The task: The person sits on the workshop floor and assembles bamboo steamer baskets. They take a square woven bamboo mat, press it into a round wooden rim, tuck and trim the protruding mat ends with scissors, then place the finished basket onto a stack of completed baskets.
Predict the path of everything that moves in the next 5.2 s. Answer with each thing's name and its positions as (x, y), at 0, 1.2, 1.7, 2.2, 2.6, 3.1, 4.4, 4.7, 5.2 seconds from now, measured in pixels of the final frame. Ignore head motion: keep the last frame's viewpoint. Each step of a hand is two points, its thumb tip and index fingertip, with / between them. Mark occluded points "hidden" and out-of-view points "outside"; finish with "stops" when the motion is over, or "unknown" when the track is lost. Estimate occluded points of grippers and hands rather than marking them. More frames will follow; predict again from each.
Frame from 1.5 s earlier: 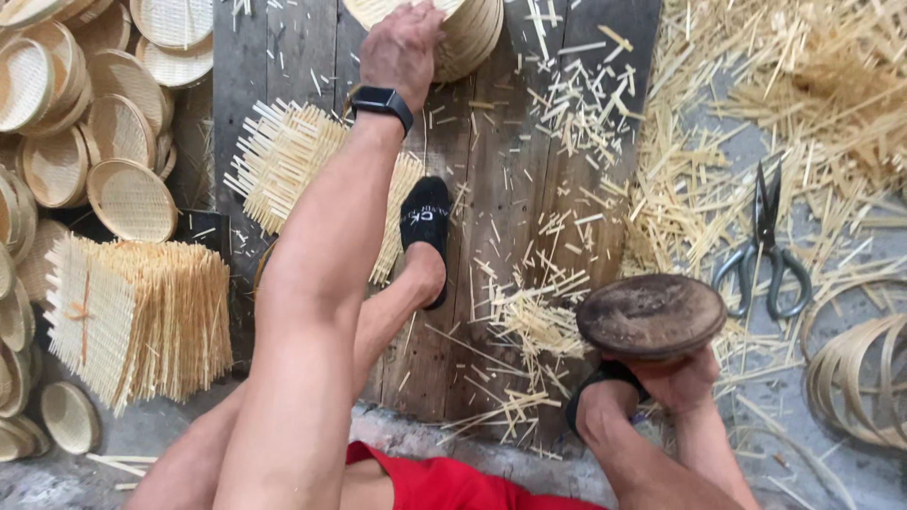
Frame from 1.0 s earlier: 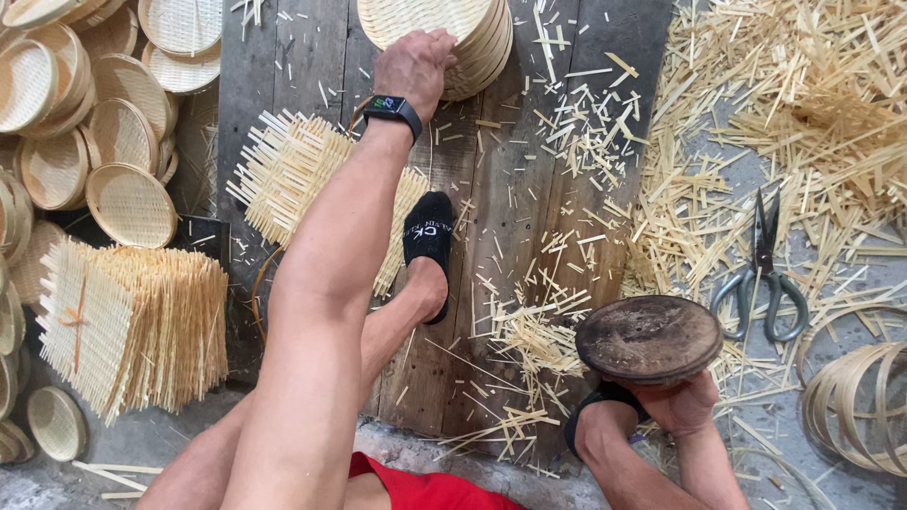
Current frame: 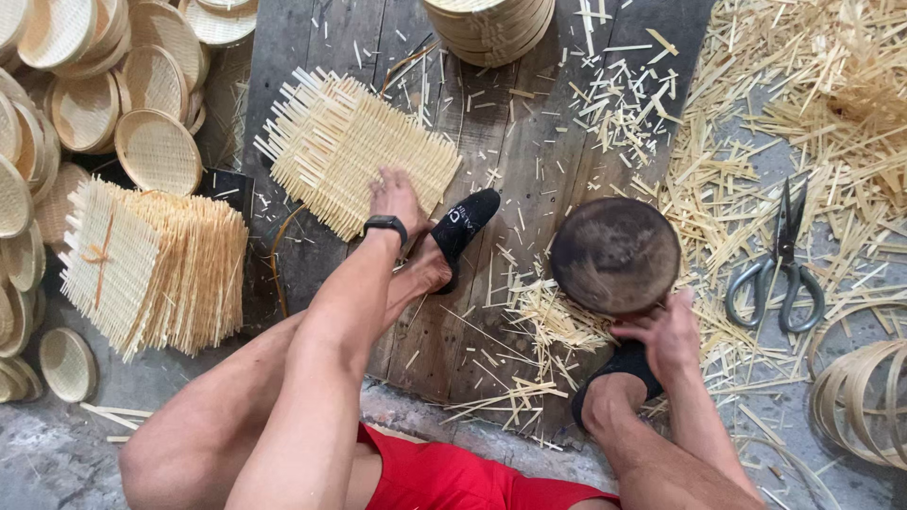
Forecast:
woven bamboo mat: (360, 150) (593, 254) (586, 275) (594, 269) stops
thin bamboo rim ring: hidden outside outside outside outside (821, 429) (634, 330) (624, 297) (638, 259)
left hand: (426, 220)/(392, 167) (522, 250)/(513, 230) (498, 258)/(492, 247) (444, 200)/(419, 175) (555, 247)/(562, 228) (680, 252)/(698, 253) (573, 191)/(545, 226) (555, 156)/(540, 201) (534, 167)/(563, 188)
right hand: (667, 289)/(642, 282) (630, 280)/(638, 274) (671, 318)/(683, 311) outside outside (727, 428)/(812, 384) (749, 251)/(715, 279) (758, 246)/(716, 258) (791, 228)/(740, 255)

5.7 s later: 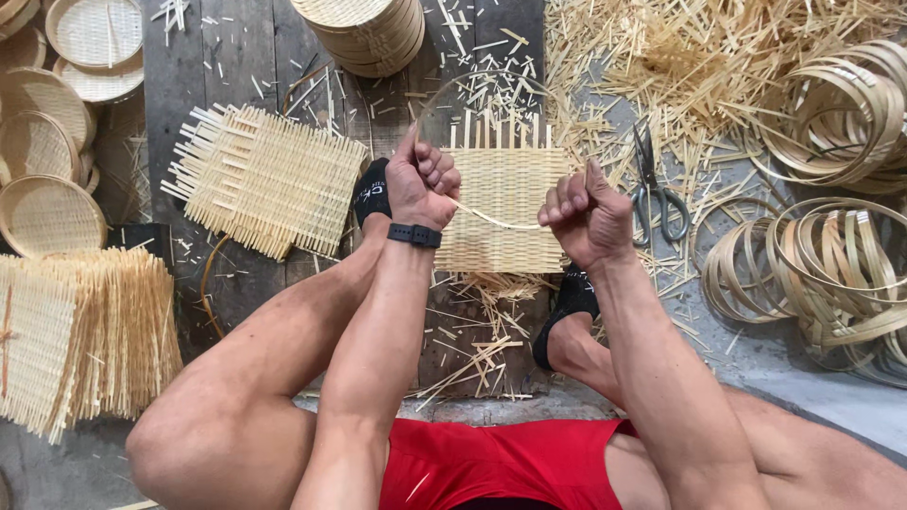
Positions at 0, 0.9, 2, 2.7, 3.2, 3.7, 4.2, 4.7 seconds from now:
woven bamboo mat: (500, 203) (500, 203) (500, 203) (521, 202) (503, 225) (497, 221) (530, 180) (546, 205)
thin bamboo rim ring: (496, 153) (498, 213) (500, 215) (511, 214) (503, 216) (500, 218) hidden hidden
left hand: (408, 121)/(416, 153) (444, 213)/(442, 202) (447, 217)/(439, 207) (503, 180)/(504, 173) (499, 175)/(499, 177) (505, 196)/(494, 172) (457, 263)/(470, 252) (521, 232)/(502, 168)
right hand: (600, 154)/(581, 196) (547, 212)/(553, 205) (548, 213)/(555, 206) (478, 266)/(474, 218) (512, 178)/(510, 178) (623, 161)/(630, 176) (631, 243)/(639, 232) (629, 234)/(631, 233)

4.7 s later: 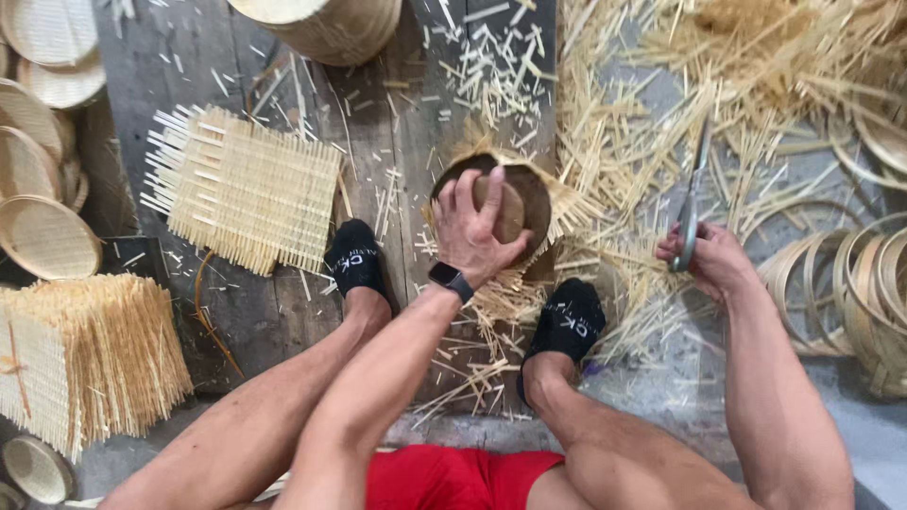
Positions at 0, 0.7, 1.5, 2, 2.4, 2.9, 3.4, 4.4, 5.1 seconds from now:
round dark wooden mold: (499, 210) (499, 216) (521, 230) (519, 228) (517, 230) (522, 229) (520, 230) (517, 232) (517, 238)
woven bamboo mat: (558, 207) (553, 223) (555, 281) (518, 303) (467, 199) (476, 189) (453, 203) (474, 176) (515, 172)
large metal scissors: (693, 198) (577, 243) (593, 225) (597, 222) (595, 220) (607, 224) (587, 213) (586, 221) (579, 212)
left hand: (527, 238)/(501, 169) (517, 247)/(478, 183) (522, 267)/(519, 199) (525, 273)/(512, 198) (528, 268)/(506, 201) (521, 272)/(522, 201) (533, 269)/(513, 198) (537, 263)/(510, 200) (510, 283)/(539, 217)
right hand: (664, 231)/(668, 227) (558, 261)/(572, 279) (614, 231)/(635, 232) (621, 230)/(636, 229) (624, 228)/(634, 232) (619, 222)/(642, 223) (594, 227)/(636, 216) (599, 239)/(627, 247) (601, 226)/(634, 220)

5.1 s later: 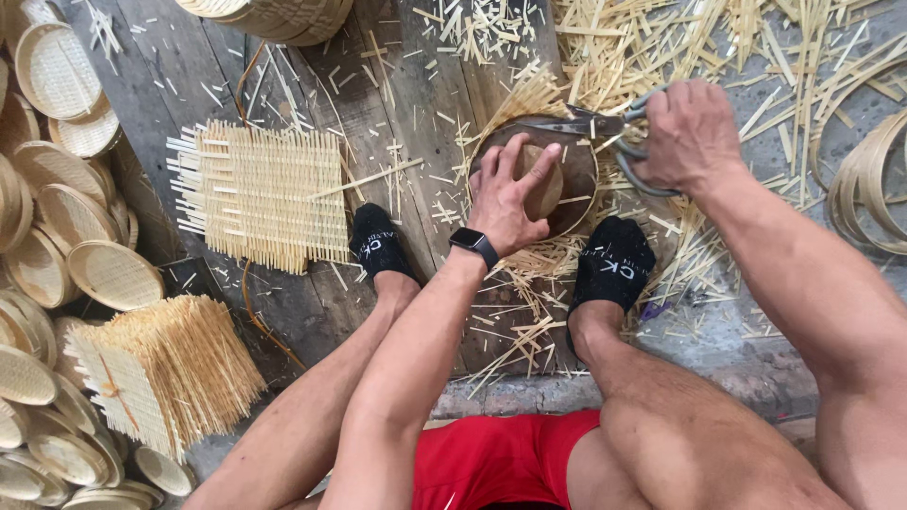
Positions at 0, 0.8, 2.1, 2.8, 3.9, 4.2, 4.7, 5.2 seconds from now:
round dark wooden mold: (540, 177) (542, 186) (530, 208) (527, 205) (520, 184) (545, 159) (589, 230) (583, 217)
woven bamboo mat: (524, 102) hidden hidden hidden (477, 147) (518, 137) (460, 148) (466, 59)
large metal scissors: (607, 130) (603, 135) (730, 79) stops
left hand: (542, 229)/(559, 147) (540, 234)/(570, 164) (527, 136)/(515, 137) (481, 189)/(471, 181) (480, 197)/(470, 165) (502, 181)/(501, 153) (423, 112)/(410, 114) (459, 134)/(474, 112)
right hand: (641, 143)/(680, 127) (633, 150)/(671, 118) (576, 178)/(585, 169) (583, 190)/(588, 185) (545, 214)/(586, 132) (531, 181)/(576, 127) (641, 214)/(598, 204) (620, 212)/(594, 197)

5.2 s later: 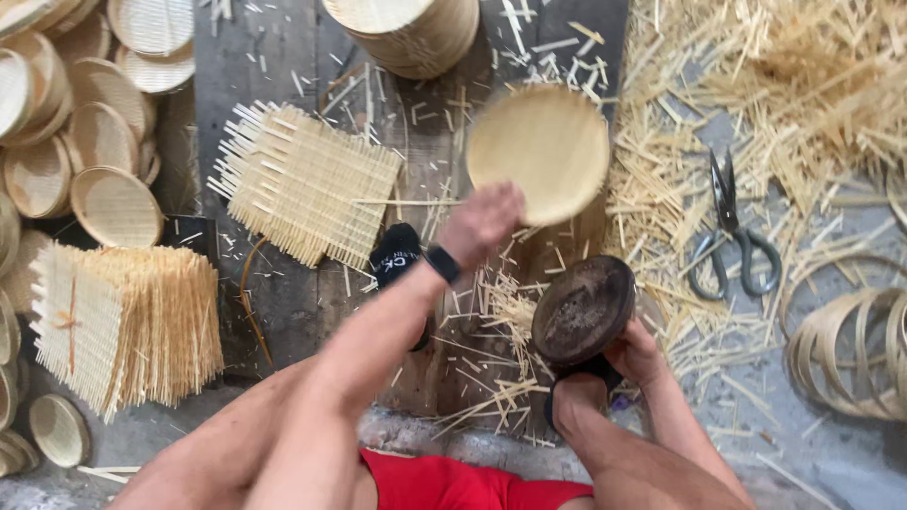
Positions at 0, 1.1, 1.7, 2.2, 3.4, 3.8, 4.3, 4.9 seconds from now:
round dark wooden mold: (582, 310) (615, 285) (716, 385) outside hidden outside (864, 444) (572, 212)
woven bamboo mat: (539, 154) outside stops
woven bamboo mat: (310, 184) (310, 184) (310, 184) (310, 184) (310, 184) (310, 184) (310, 184) (302, 167)
left hand: (503, 207)/(523, 195) (341, 113)/(356, 76) (342, 411)/(339, 391) (373, 426)/(371, 414) (376, 419)/(367, 404) (385, 410)/(380, 406) (363, 361)/(354, 341) (364, 236)/(331, 191)
right hand: (616, 317)/(596, 297) (654, 290)/(616, 277) (778, 485)/(744, 418) outside/(880, 503) outside/(869, 469) outside (774, 473)/(742, 426) (592, 231)/(580, 220)

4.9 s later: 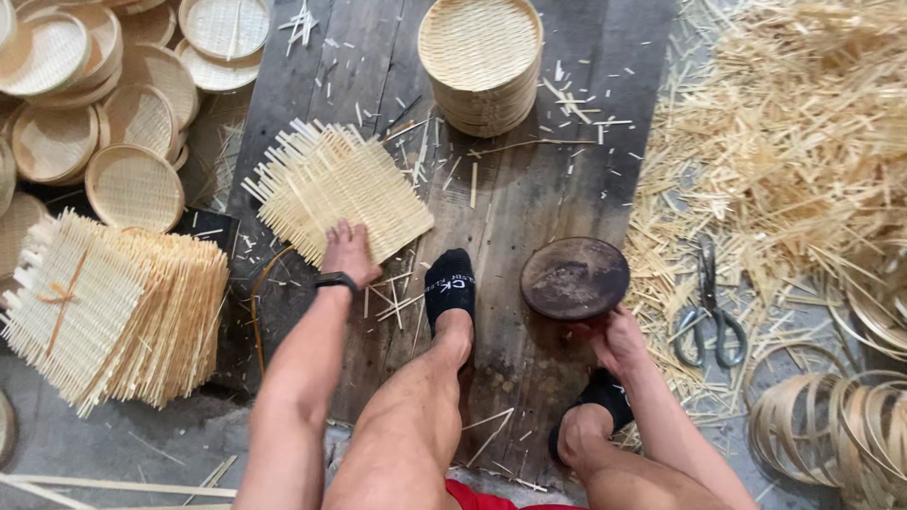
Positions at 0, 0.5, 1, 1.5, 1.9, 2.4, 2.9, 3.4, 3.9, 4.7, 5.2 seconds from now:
round dark wooden mold: (574, 279) (556, 274) hidden hidden hidden hidden hidden hidden hidden hidden hidden
woven bamboo mat: (343, 195) (310, 164) (558, 289) (553, 285) (555, 290) (554, 288) (551, 296) (554, 297) (568, 304) stops
thin bamboo rim ring: hidden hidden hidden hidden hidden hidden hidden hidden (806, 395) (638, 431) (608, 311)
left hand: (381, 269)/(358, 221) (288, 198)/(287, 203) (505, 345)/(524, 335) (498, 279)/(492, 270) (500, 286)/(492, 277) (516, 347)/(548, 314) (507, 357)/(536, 322) (523, 342)/(543, 300) (767, 405)/(803, 388) (612, 250)/(591, 321) (568, 223)/(570, 255)
right hand: (594, 298)/(583, 287) (584, 324)/(569, 330) (612, 305)/(600, 305) (585, 312)/(593, 306) (587, 315)/(592, 310) (582, 318)/(590, 313) (604, 331)/(619, 323) outside (829, 416)/(832, 397) (604, 328)/(625, 332) (723, 264)/(683, 285)

